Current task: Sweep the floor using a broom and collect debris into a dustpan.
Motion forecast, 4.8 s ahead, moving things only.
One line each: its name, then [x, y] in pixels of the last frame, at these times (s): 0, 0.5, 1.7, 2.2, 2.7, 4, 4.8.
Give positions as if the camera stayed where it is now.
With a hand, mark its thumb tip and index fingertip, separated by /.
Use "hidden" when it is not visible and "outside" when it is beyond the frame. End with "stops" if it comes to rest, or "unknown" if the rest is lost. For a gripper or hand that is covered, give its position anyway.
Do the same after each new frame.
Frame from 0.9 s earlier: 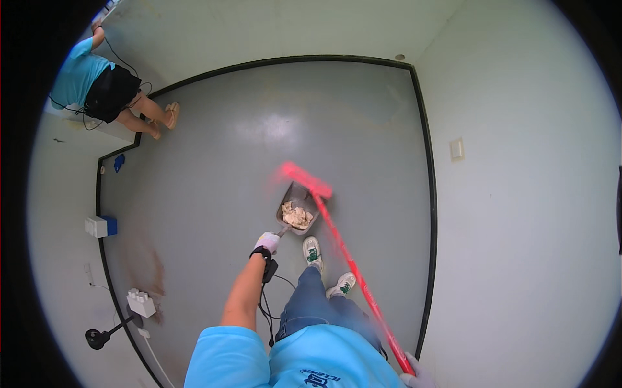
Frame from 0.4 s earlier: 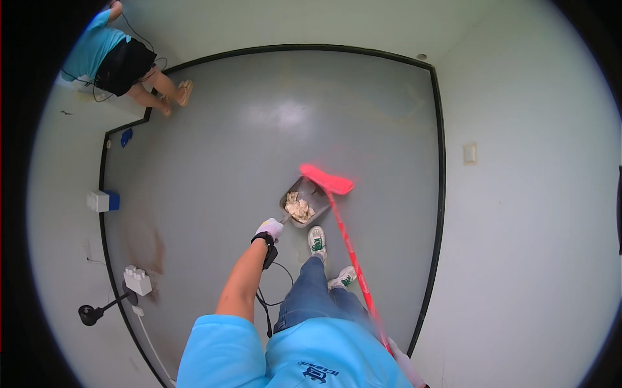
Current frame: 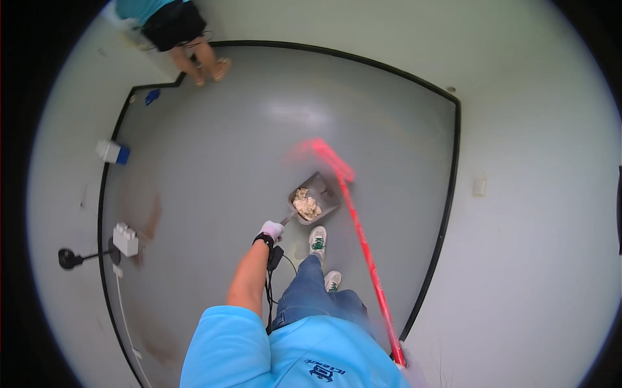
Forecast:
red broom: [360, 231] [381, 251] [202, 304] [143, 309] [154, 324] [122, 345] [128, 360]
gray long-handled dustpan with paper scraps: [313, 200] [249, 278] [193, 369] [179, 374] [185, 369] [131, 357] [122, 354]
left hand: [282, 229]/[281, 233] [250, 333]/[250, 333] outside outside [203, 385]/[204, 386] [142, 380]/[142, 381] [123, 365]/[123, 365]
right hand: [398, 363]/[400, 348] [389, 327]/[398, 310] [190, 306]/[191, 307] [142, 307]/[140, 308] [153, 323]/[152, 324] [126, 351]/[127, 351] outside

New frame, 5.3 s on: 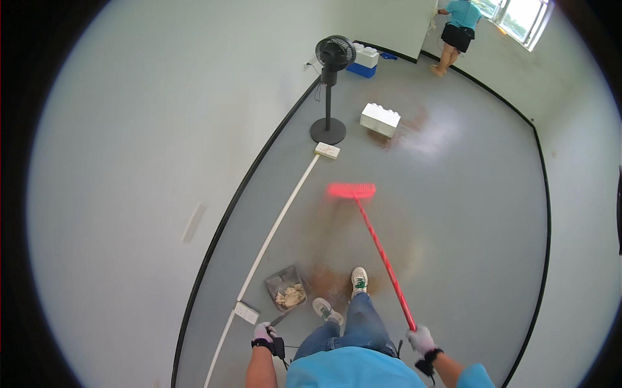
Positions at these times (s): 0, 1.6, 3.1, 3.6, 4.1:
red broom: [378, 246] [336, 194] [290, 276] [302, 261] [351, 256]
gray long-handled dustpan with paper scraps: [287, 289] [286, 306] [296, 336] [296, 336] [296, 325]
left hand: [268, 323]/[267, 325] [291, 348]/[292, 350] [315, 354]/[317, 354] [315, 351]/[317, 352] [314, 348]/[316, 347]
right hand: [410, 334]/[411, 335] [380, 236]/[379, 227] [366, 261]/[354, 256] [376, 239]/[367, 233] [426, 270]/[422, 262]

